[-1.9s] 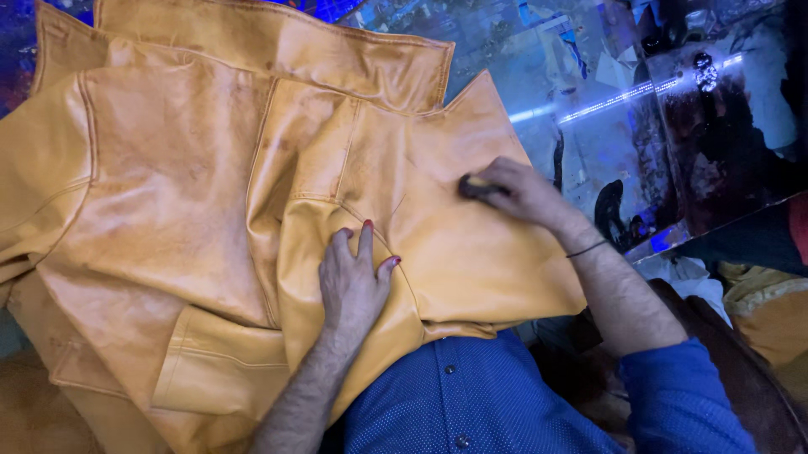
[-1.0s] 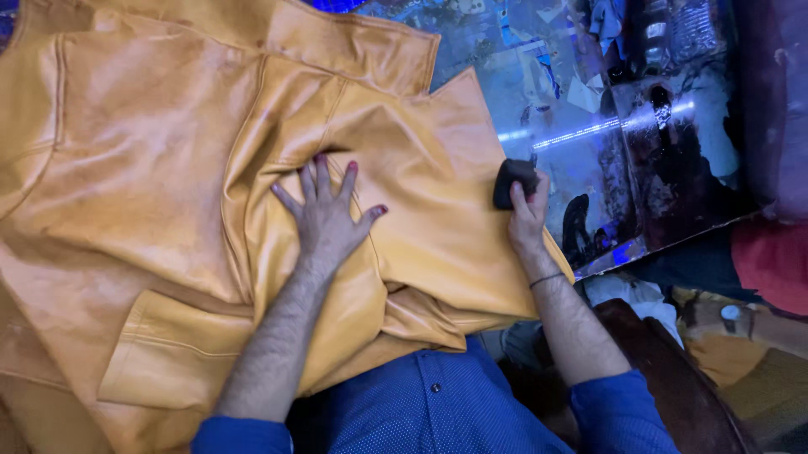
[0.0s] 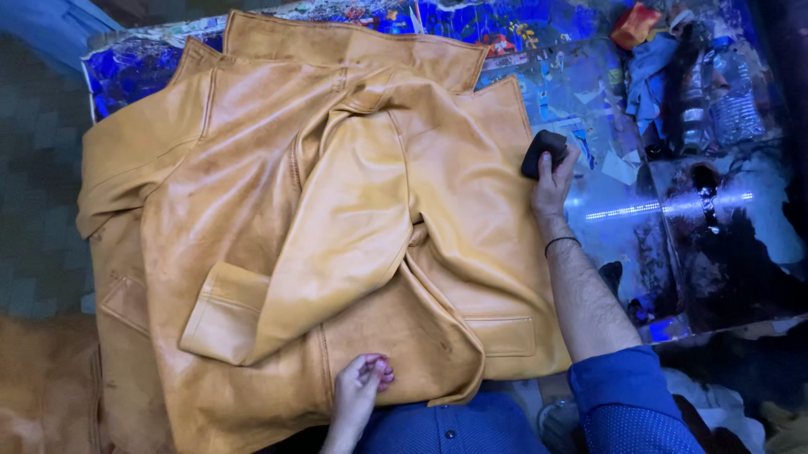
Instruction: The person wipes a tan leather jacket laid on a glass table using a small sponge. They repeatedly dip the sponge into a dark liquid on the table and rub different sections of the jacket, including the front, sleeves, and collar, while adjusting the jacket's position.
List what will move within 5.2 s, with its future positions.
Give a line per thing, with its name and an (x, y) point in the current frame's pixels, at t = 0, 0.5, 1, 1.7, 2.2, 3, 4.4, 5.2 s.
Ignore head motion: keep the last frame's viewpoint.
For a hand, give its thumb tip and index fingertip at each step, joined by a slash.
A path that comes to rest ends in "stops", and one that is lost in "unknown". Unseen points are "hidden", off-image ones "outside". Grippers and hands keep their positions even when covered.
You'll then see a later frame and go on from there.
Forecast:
tan leather jacket: (347, 233) (368, 232) (361, 206) (370, 205) (387, 180) (389, 188) (358, 197) (371, 191)
small dark-stained sponge: (544, 154) (537, 113) (525, 60) (527, 5) outside (519, 65) (444, 124) (444, 115)
left hand: (378, 354)/(381, 350) (275, 268)/(256, 260) (454, 212)/(446, 195) (459, 197)/(418, 181) (468, 185)/(439, 165) (481, 175)/(478, 153) (422, 142)/(396, 91) (421, 144)/(400, 96)
right hand: (546, 147)/(558, 138) (538, 101)/(544, 96) (524, 46)/(531, 31) outside outside (531, 57)/(509, 47) (440, 115)/(431, 102) (448, 118)/(440, 105)

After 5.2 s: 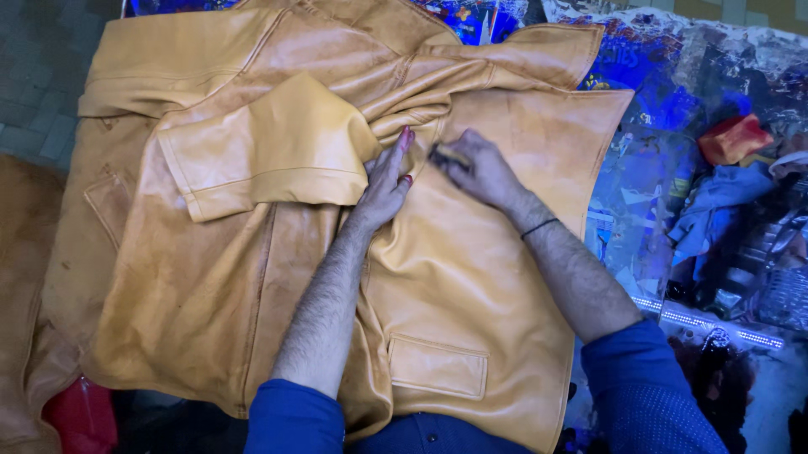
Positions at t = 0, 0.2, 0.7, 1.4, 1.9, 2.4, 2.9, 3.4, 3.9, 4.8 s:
small dark-stained sponge: (449, 159) (520, 155) outside outside outside outside outside outside outside (564, 331)
left hand: (414, 178)/(407, 121) (412, 177)/(409, 124) (384, 259)/(384, 243) (383, 260)/(378, 238) (377, 259)/(377, 238) (379, 258)/(377, 236) (380, 258)/(380, 237) (380, 254)/(382, 232) (389, 253)/(387, 225) (374, 216)/(380, 202)
right hand: (452, 164)/(450, 146) (511, 168)/(520, 151) outside outside outside outside outside outside outside (580, 338)/(584, 318)

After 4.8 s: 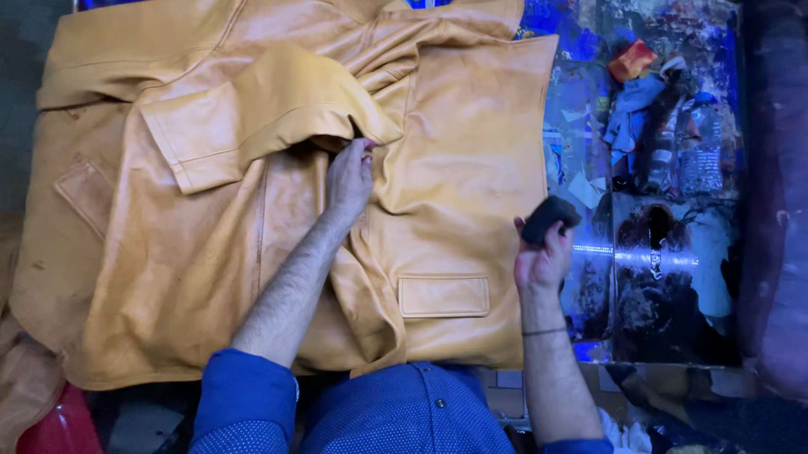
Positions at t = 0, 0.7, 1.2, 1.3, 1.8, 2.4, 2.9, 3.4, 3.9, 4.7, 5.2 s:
small dark-stained sponge: (549, 221) (556, 103) (516, 128) (517, 134) (421, 193) (414, 161) (432, 143) (427, 136) (427, 155) (433, 145) (414, 166)
left hand: (368, 156)/(371, 142) (373, 199)/(374, 132) (408, 217)/(401, 152) (403, 227)/(391, 154) (401, 235)/(383, 156) (400, 233)/(381, 158) (388, 148)/(384, 129) (382, 141)/(380, 138) (364, 171)/(385, 138) (367, 172)/(379, 139) (364, 171)/(368, 117)
right hand: (563, 220)/(562, 206) (557, 87)/(562, 77) (518, 120)/(525, 106) (518, 129)/(525, 116) (434, 184)/(438, 169) (427, 150)/(432, 137) (427, 148)/(433, 134) (418, 142)/(425, 130) (428, 152)/(436, 142) (430, 143)/(438, 134) (411, 166)/(419, 155)

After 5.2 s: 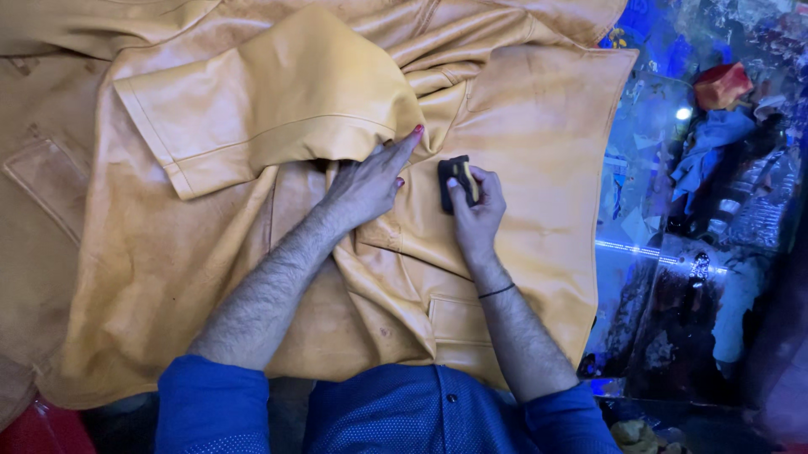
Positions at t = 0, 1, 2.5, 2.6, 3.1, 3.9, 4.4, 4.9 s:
tan leather jacket: (335, 177) (335, 177) (335, 177) (335, 177) (335, 177) (345, 163) stops
small dark-stained sponge: (457, 183) (449, 184) (396, 199) (408, 191) (449, 186) (503, 205) (466, 208) (408, 201)
left hand: (399, 183)/(417, 124) (389, 185)/(409, 160) (366, 180)/(376, 155) (366, 180)/(375, 154) (364, 180)/(373, 154) (393, 170)/(375, 156) (376, 171)/(384, 158) (371, 172)/(387, 152)
right hand: (454, 183)/(465, 172) (454, 182)/(465, 175) (403, 200)/(416, 185) (403, 199)/(415, 185) (440, 190)/(454, 182) (506, 204)/(516, 195) (463, 213)/(480, 199) (419, 208)/(423, 188)

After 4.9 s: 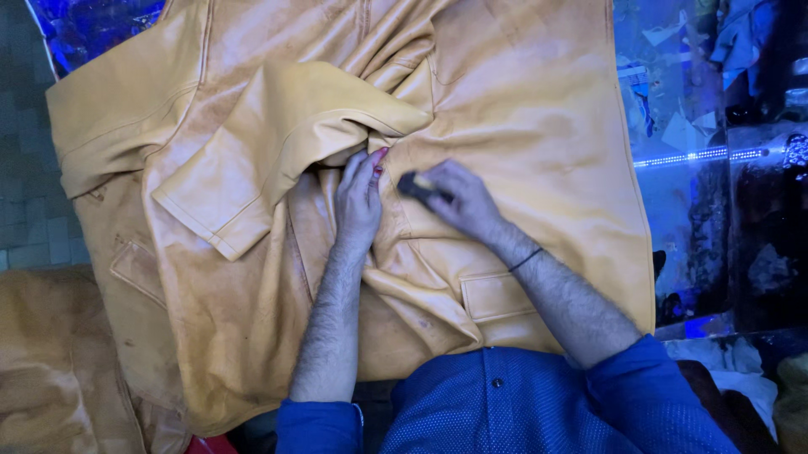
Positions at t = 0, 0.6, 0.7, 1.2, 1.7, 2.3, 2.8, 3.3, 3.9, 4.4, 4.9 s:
tan leather jacket: (347, 174) (347, 174) (347, 174) (347, 174) (358, 181) (382, 270) (379, 267) (377, 256) stops
small dark-stained sponge: (419, 188) (462, 173) (466, 187) (569, 174) (627, 222) (655, 304) (636, 256) (629, 180) (542, 272) (559, 135) (570, 278)
left hand: (374, 173)/(381, 149) (369, 173)/(378, 149) (369, 174)/(378, 151) (413, 226)/(411, 201) (468, 334)/(468, 322) (513, 411)/(506, 396) (433, 281)/(414, 264) (517, 110)/(489, 74) (541, 58)/(530, 58) (546, 50)/(535, 49) (542, 66)/(530, 62)
right hand: (434, 191)/(429, 170) (456, 194)/(456, 174) (466, 202)/(463, 181) (562, 180)/(573, 164) (628, 222)/(637, 204) (653, 308)/(660, 288) (642, 255)/(651, 239) (631, 180)/(638, 164) (555, 260)/(535, 245) (556, 190)/(559, 191) (579, 265)/(569, 262)

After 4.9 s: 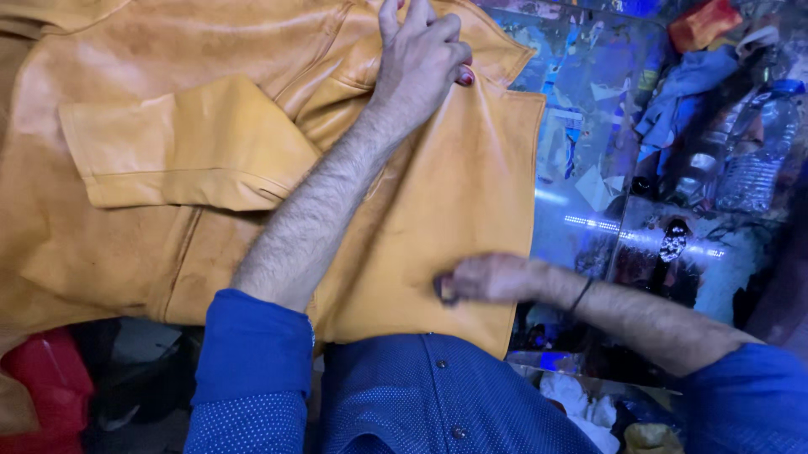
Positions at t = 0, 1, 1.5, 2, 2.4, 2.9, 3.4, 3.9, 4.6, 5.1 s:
tan leather jacket: (271, 208) (275, 207) (273, 207) (270, 215) (274, 212) (276, 209) (275, 212) (279, 206) (289, 213) (301, 194)
small dark-stained sponge: (447, 288) (459, 156) (449, 206) (421, 175) (393, 294) (406, 240) (403, 184) (415, 290) (617, 220) (655, 349)
left hand: (470, 79)/(461, 70) (464, 85)/(458, 74) (413, 126)/(391, 88) (411, 104)/(401, 93) (407, 104)/(396, 96) (401, 102)/(392, 97) (398, 105)/(391, 99) (396, 105)/(386, 102) (384, 230)/(386, 207) (351, 264)/(354, 242)
right hand: (457, 277)/(453, 273) (455, 187)/(454, 175) (466, 217)/(461, 194) (410, 231)/(401, 215) (409, 253)/(395, 241) (425, 241)/(415, 228) (402, 233)/(392, 217) (433, 228)/(423, 211) (610, 224)/(634, 217) (646, 345)/(661, 340)

